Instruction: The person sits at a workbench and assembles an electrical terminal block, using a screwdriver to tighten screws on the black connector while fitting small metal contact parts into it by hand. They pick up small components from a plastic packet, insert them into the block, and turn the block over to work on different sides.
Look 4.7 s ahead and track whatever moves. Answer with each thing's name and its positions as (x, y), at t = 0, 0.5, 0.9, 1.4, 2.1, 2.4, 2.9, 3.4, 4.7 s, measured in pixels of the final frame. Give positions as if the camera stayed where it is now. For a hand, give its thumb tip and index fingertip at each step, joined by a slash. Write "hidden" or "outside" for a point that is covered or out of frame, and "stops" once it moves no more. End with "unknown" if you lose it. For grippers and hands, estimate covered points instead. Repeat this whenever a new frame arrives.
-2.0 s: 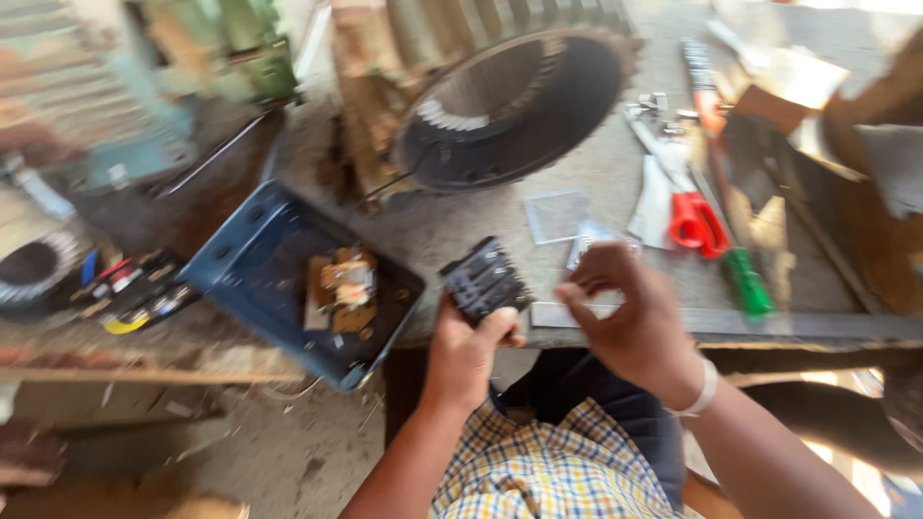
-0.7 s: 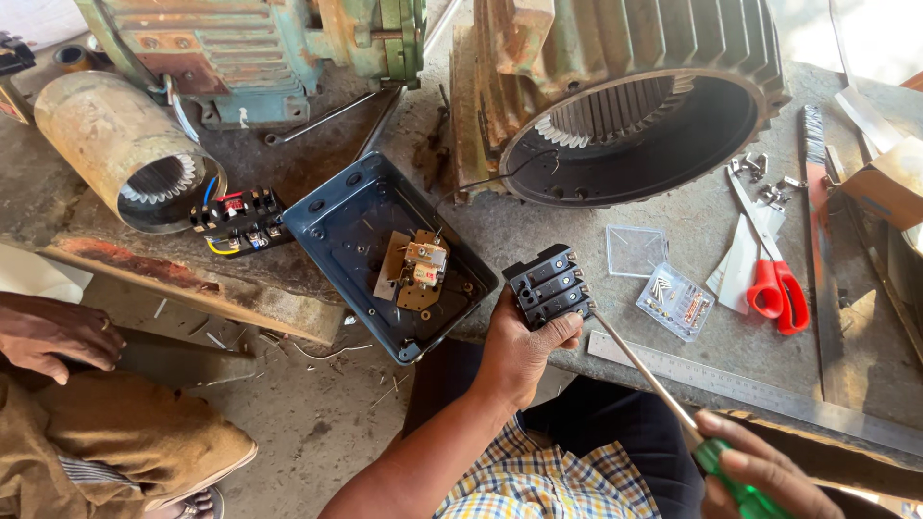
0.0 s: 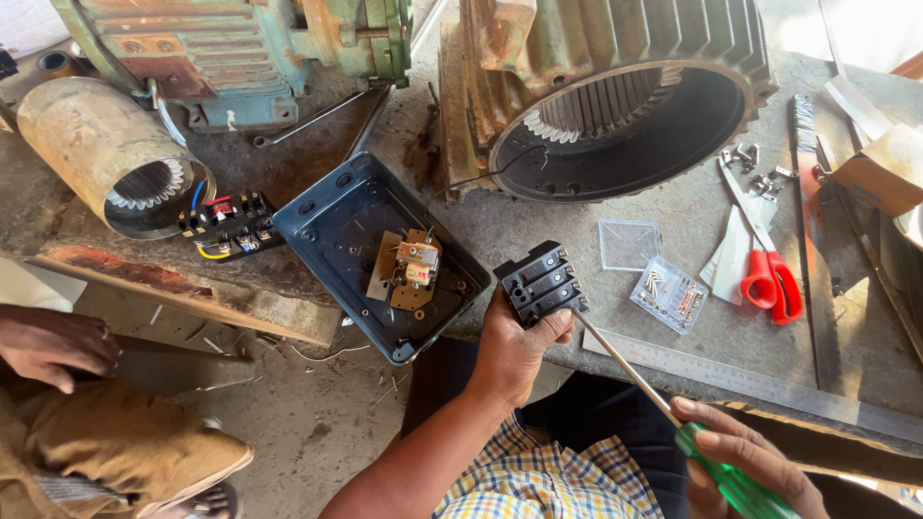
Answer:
green-handled screwdriver: (672, 418) (667, 411) (665, 405) (659, 400) (661, 399) (675, 393) (675, 394) (684, 384) (649, 420)
right hand: (717, 478)/(704, 442) (699, 458)/(727, 410) (717, 468)/(696, 417) (742, 473)/(725, 421) (722, 450)/(709, 407) (700, 446)/(717, 404) (698, 456)/(712, 418) (739, 475)/(761, 455) (655, 471)/(662, 430)

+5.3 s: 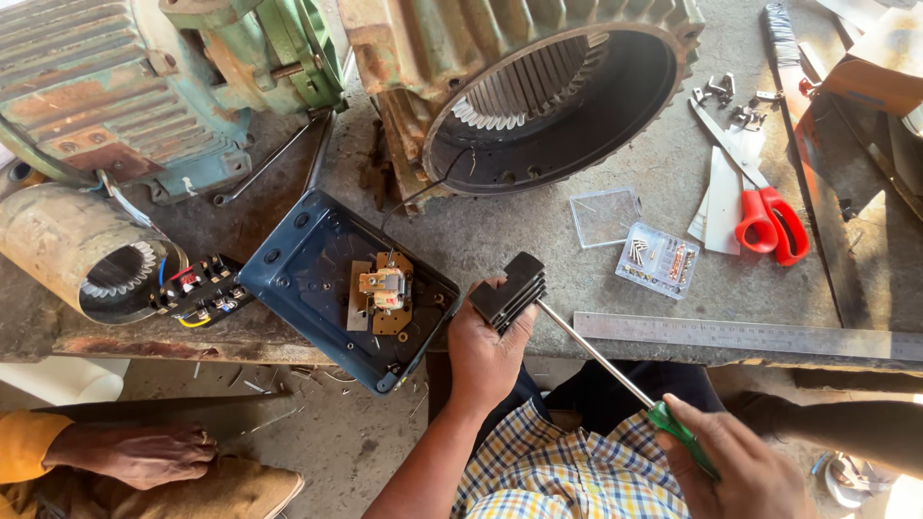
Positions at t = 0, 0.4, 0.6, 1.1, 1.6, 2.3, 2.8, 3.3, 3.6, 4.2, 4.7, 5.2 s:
black terminal block: (508, 291) (513, 290) (513, 284) (527, 279) (523, 278) (520, 277) (520, 277) (525, 281) (522, 278) (536, 260) (520, 243) (520, 243)
green-handled screwdriver: (648, 404) (651, 403) (650, 400) (652, 399) (654, 399) (646, 398) (646, 395) (644, 402) (679, 374) (828, 293) (810, 289) (757, 293)
left hand: (532, 305)/(518, 291) (535, 308)/(520, 296) (537, 306)/(520, 284) (542, 306)/(520, 264) (540, 302)/(524, 273) (537, 299)/(523, 275) (538, 302)/(523, 269) (537, 303)/(526, 282) (538, 302)/(521, 273) (554, 277)/(489, 213) (631, 238)/(651, 228) (626, 241)/(638, 231)
right hand: (663, 439)/(675, 399) (668, 431)/(660, 405) (666, 440)/(671, 394) (671, 440)/(666, 385) (676, 442)/(660, 389) (677, 453)/(653, 397) (674, 447)/(651, 382) (668, 439)/(651, 397) (721, 402)/(703, 371) (859, 324)/(850, 297) (844, 315)/(830, 293) (783, 310)/(766, 289)

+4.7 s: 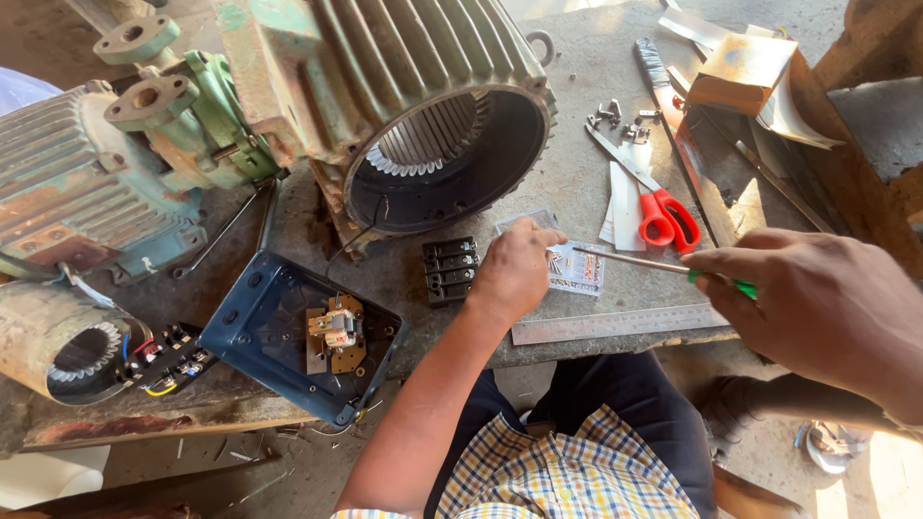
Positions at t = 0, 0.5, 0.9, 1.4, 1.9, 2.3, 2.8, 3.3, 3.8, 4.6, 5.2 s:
black terminal block: (450, 271) (450, 271) (450, 271) (450, 271) (450, 271) (450, 271) (450, 271) (450, 271) (459, 271) (535, 324) (543, 327)
green-handled screwdriver: (682, 270) (642, 281) (639, 326) (635, 328) (616, 332) (669, 347) (722, 237) stops
small metal contact piece: hidden hidden hidden hidden hidden (530, 255) (554, 302) (572, 354) (618, 360) (562, 354) (541, 365)
left hand: (547, 250)/(563, 239) (546, 254)/(556, 243) (542, 254)/(550, 249) (549, 264)/(558, 254) (523, 273)/(531, 255) (507, 275)/(515, 267) (540, 299)/(556, 288) (565, 368)/(571, 319) (453, 299)/(466, 249) (503, 351)/(500, 295) (517, 366)/(517, 315)
right hand: (701, 286)/(694, 270) (658, 290)/(648, 275) (653, 345)/(649, 316) (655, 348)/(651, 320) (640, 357)/(632, 323) (695, 374)/(688, 334) (703, 299)/(708, 265) (590, 365)/(579, 348) (617, 364)/(603, 347) (582, 376)/(575, 355) (549, 370)/(549, 354)

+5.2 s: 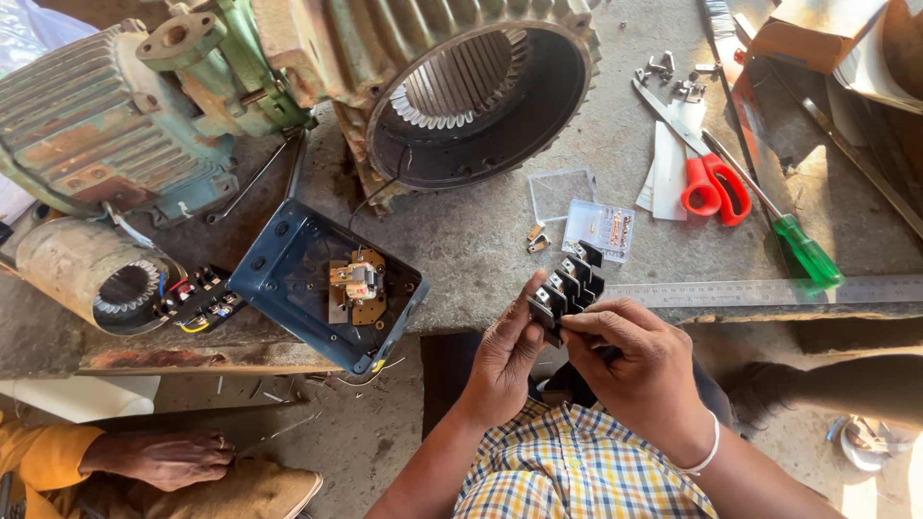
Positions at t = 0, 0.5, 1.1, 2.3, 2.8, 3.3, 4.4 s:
black terminal block: (565, 291) (565, 291) (538, 291) (602, 337) (610, 368) (594, 382) (512, 272)
left hand: (535, 330)/(539, 279) (530, 327)/(536, 277) (524, 332)/(528, 307) (595, 389)/(601, 304) (572, 400)/(569, 334) (568, 400)/(586, 408) (518, 311)/(521, 289)
right hand: (567, 335)/(569, 319) (563, 348)/(553, 322) (581, 359)/(571, 329) (601, 361)/(654, 306) (598, 351)/(605, 327) (594, 354)/(577, 329) (617, 258)/(600, 248)

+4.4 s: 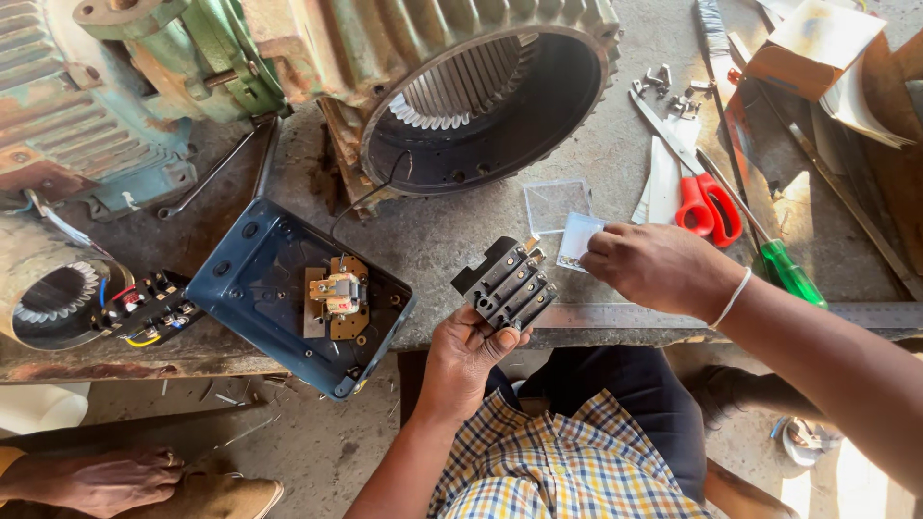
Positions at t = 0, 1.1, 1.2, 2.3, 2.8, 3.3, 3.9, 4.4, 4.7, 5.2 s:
black terminal block: (506, 287) (481, 276) (484, 277) (480, 274) (482, 262) stops
green-handled screwdriver: (764, 238) (764, 238) (764, 238) (764, 238) (769, 225) (702, 324) (704, 327) (711, 326) (705, 331) (704, 334)
clear plastic parts box with label: (584, 242) (584, 258) (583, 258) (584, 278) (599, 278) stops
left hand: (517, 333)/(518, 308) (491, 309)/(484, 275) (493, 310)/(486, 277) (483, 302)/(426, 259) (567, 303)/(593, 276) (572, 294)/(588, 286) (572, 292)/(582, 295) (572, 295)/(572, 295) (571, 292)/(572, 292) (572, 290)/(581, 287)
right hand: (614, 277)/(597, 265) (593, 236)/(585, 207) (575, 240)/(581, 209) (588, 260)/(590, 234) (759, 233)/(763, 204) (718, 358)/(683, 308) (708, 353)/(658, 303) (718, 357)/(660, 306) (683, 347)/(651, 302) (688, 349)/(649, 305)

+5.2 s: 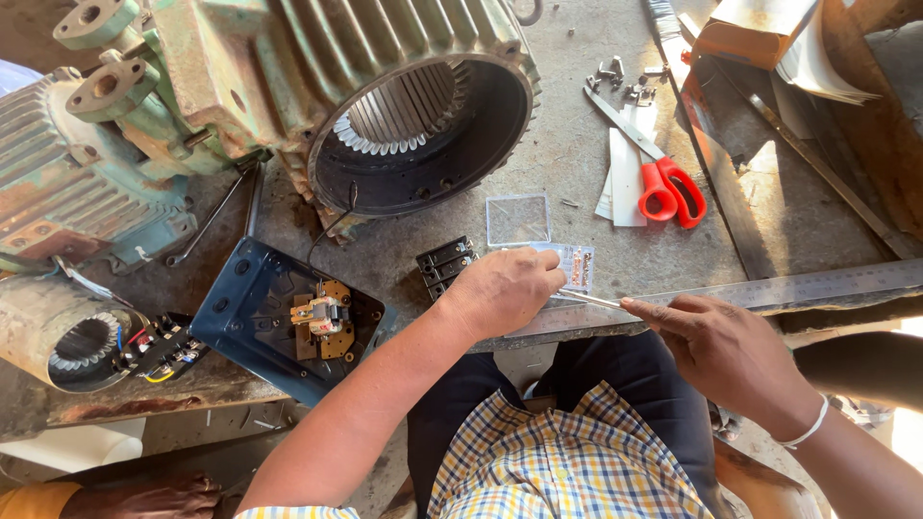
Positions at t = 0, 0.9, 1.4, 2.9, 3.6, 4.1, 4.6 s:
black terminal block: (447, 267) (447, 267) (447, 267) (447, 267) (447, 267) (436, 256) (428, 323)
green-handled screwdriver: (663, 317) (722, 200) stops
clear plastic parts box with label: (568, 271) (549, 274) stops
small metal contact piece: (565, 297) hidden hidden (566, 376) (590, 390) hidden hidden
left hand: (538, 288)/(547, 284) (592, 357)/(594, 337) (507, 336)/(515, 323) (548, 381)/(551, 362) (523, 353)/(521, 315) (454, 306)/(430, 231) (364, 346)/(427, 302)
right hand: (656, 334)/(615, 294) (624, 348)/(606, 326) (660, 354)/(648, 354) (590, 379)/(572, 375) (611, 375)/(598, 367) (663, 374)/(649, 358) (508, 307)/(497, 298)

